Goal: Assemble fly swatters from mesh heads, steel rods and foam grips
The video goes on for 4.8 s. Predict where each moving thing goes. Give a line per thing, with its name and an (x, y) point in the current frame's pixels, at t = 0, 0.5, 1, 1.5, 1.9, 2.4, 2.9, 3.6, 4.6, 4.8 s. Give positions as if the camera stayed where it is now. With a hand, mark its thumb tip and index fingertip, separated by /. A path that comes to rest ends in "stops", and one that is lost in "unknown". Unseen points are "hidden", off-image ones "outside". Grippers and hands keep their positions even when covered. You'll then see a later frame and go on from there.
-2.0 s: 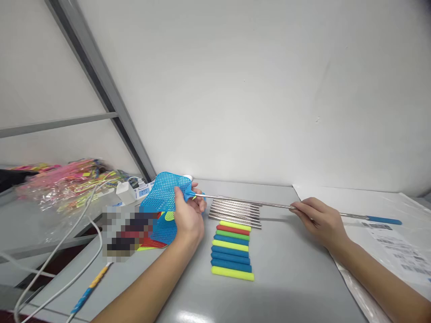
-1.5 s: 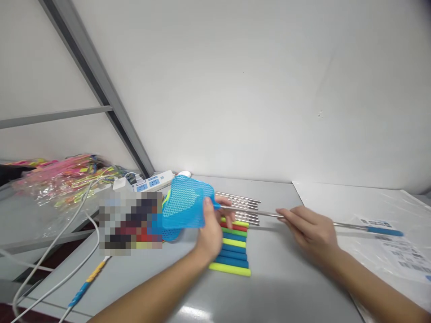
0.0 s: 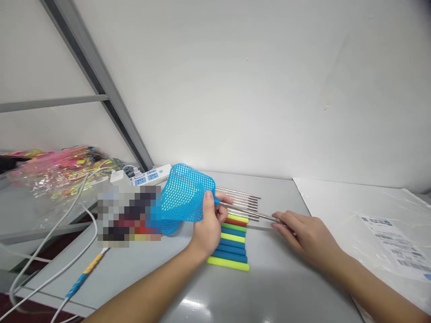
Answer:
blue telescopic fly swatter: (242, 211) (214, 195) (233, 214) (237, 219) (231, 215) (278, 176) (273, 194) (280, 199) (278, 206) (278, 206)
left hand: (208, 190)/(227, 203) (176, 171)/(197, 178) (215, 201)/(236, 211) (224, 205)/(244, 211) (219, 197)/(237, 208) (234, 208)/(243, 214) (236, 212)/(242, 222) (236, 212)/(242, 223) (237, 212)/(242, 224) (245, 220)/(249, 230)
right hand: (279, 225)/(275, 221) (286, 222)/(280, 222) (276, 231)/(272, 233) (276, 230)/(278, 244) (273, 235)/(276, 259) (296, 201)/(296, 213) (282, 215)/(279, 235) (283, 219)/(281, 225) (288, 223)/(291, 221) (289, 219)/(293, 223)

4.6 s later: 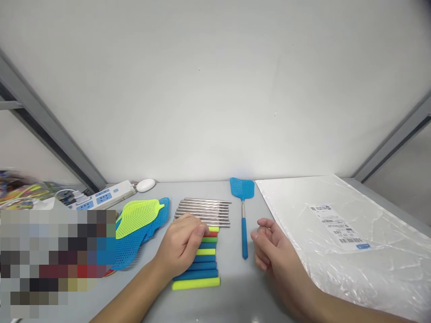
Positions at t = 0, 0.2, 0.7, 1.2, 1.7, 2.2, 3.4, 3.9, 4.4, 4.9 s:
steel rod: hidden hidden hidden hidden hidden hidden (208, 177) (265, 220) (264, 216) (263, 212)
left hand: (201, 227)/(208, 239) (209, 235)/(216, 244) (266, 294)/(262, 260) (272, 308)/(265, 270) (262, 305)/(245, 284) (252, 283)/(241, 279) (229, 242)/(222, 245) (226, 280)/(211, 277) (210, 260)/(200, 264) (202, 274)/(195, 276)
right hand: (253, 227)/(257, 224) (253, 224)/(258, 226) (256, 208)/(258, 210) (243, 227)/(246, 234) (250, 225)/(253, 223) (249, 215)/(251, 216) (208, 180)/(211, 178) (266, 223)/(262, 219) (263, 218)/(262, 218) (262, 216)/(261, 214)

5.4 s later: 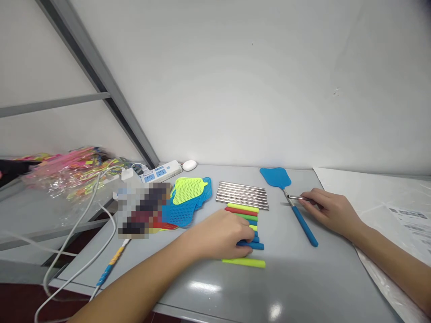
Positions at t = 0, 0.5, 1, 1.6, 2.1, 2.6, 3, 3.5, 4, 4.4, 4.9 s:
steel rod: (303, 198) (303, 200) (304, 201) (304, 208) (270, 207) (193, 228) (249, 236) (309, 239) (298, 229) (297, 230) (314, 224)
blue foam grip: (249, 244) (245, 240) (260, 294) (250, 271) (219, 266) (168, 184) (169, 188) (227, 208) (230, 182) (225, 183) (238, 193)
blue mesh swatter head: (181, 211) (181, 211) (181, 211) (181, 211) (181, 211) (190, 211) (218, 213) (275, 208) (251, 199) (240, 198) (247, 206)
neon yellow foam grip: (244, 262) (243, 288) (259, 270) hidden hidden (244, 243) stops
left hand: (251, 250)/(243, 247) (247, 241)/(246, 239) (248, 286)/(245, 284) (251, 267)/(250, 261) (245, 255)/(249, 252) (186, 182)/(189, 181) (193, 181)/(193, 187) (245, 202)/(245, 202) (238, 178)/(229, 191) (230, 181)/(224, 191) (244, 191)/(239, 194)
right hand: (303, 202)/(301, 200) (302, 204)/(300, 202) (301, 204)/(300, 203) (301, 212)/(299, 205) (266, 206)/(257, 197) (197, 219)/(183, 217) (248, 221)/(224, 219) (303, 222)/(287, 218) (291, 217)/(275, 208) (283, 221)/(279, 215) (293, 213)/(288, 204)

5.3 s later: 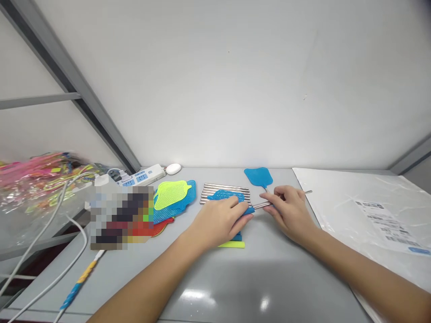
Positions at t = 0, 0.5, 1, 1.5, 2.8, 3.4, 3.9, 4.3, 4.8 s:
steel rod: (276, 202) (278, 202) (282, 205) (277, 208) (258, 219) (260, 216) (245, 209) (245, 211) (227, 187)
blue foam grip: (242, 213) (242, 211) (244, 214) (248, 215) (233, 218) (241, 218) (227, 215) (226, 216) (213, 194)
left hand: (250, 217)/(246, 210) (248, 215)/(243, 211) (250, 218)/(244, 215) (253, 219)/(250, 214) (209, 201)/(248, 202) (254, 227)/(239, 217) (232, 224)/(227, 217) (228, 223)/(228, 220) (218, 196)/(212, 204)
right hand: (269, 202)/(263, 197) (267, 204)/(262, 199) (265, 208)/(262, 204) (266, 214)/(254, 208) (267, 221)/(264, 222) (267, 220)/(263, 218) (264, 215)/(260, 197) (264, 215)/(259, 199) (263, 223)/(254, 214)

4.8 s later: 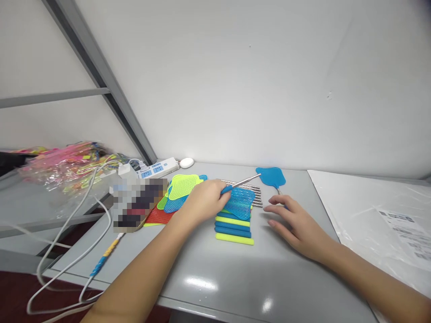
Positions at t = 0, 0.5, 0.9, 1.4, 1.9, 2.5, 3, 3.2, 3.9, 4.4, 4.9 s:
steel rod: (238, 184) (229, 182) (232, 186) (238, 186) (235, 179) (222, 162) (237, 160) (290, 163) (284, 220) stops
blue foam grip: (224, 190) (219, 189) (221, 192) (227, 192) (224, 187) (216, 178) (232, 174) (281, 177) (279, 234) stops
blue mesh swatter head: (238, 202) (238, 202) (238, 202) (240, 201) (240, 198) (249, 182) (273, 172) (338, 188) (315, 180) (310, 179) (306, 177)
left hand: (228, 192)/(223, 200) (222, 190)/(215, 199) (224, 192)/(218, 200) (230, 193)/(224, 202) (228, 187)/(223, 195) (229, 174)/(226, 184) (247, 168)/(244, 178) (294, 173)/(286, 183) (287, 234)/(292, 239) (284, 234)/(287, 231) (286, 232)/(287, 232)
right hand: (273, 223)/(264, 213) (265, 247)/(250, 226) (262, 252)/(249, 227) (261, 255)/(248, 221) (262, 238)/(252, 210) (273, 227)/(269, 200) (280, 208)/(275, 188) (303, 187)/(293, 192) (299, 185)/(289, 192) (296, 186)/(300, 201) (295, 186)/(301, 204)

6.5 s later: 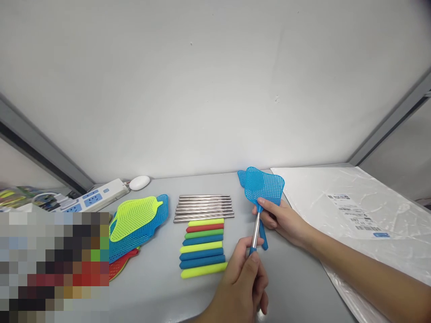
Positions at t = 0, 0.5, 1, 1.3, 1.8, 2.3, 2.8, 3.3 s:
blue foam grip: (252, 253) (250, 254) (249, 262) (249, 267) (248, 277) (249, 281) stops
blue mesh swatter head: (263, 187) (262, 187) (267, 194) (269, 194) (269, 192) (272, 195) (272, 196) (267, 198)
left hand: (258, 249)/(262, 245) (261, 246)/(262, 246) (256, 244)/(266, 265) (255, 243)/(261, 270) (251, 239)/(259, 267) (255, 243)/(258, 272) (254, 245)/(271, 263) (256, 241)/(261, 266)
right hand: (260, 197)/(253, 213) (258, 197)/(252, 217) (255, 215)/(256, 231) (254, 213)/(261, 225) (257, 212)/(268, 225) (261, 203)/(276, 226) (259, 212)/(273, 234) (256, 215)/(271, 237)

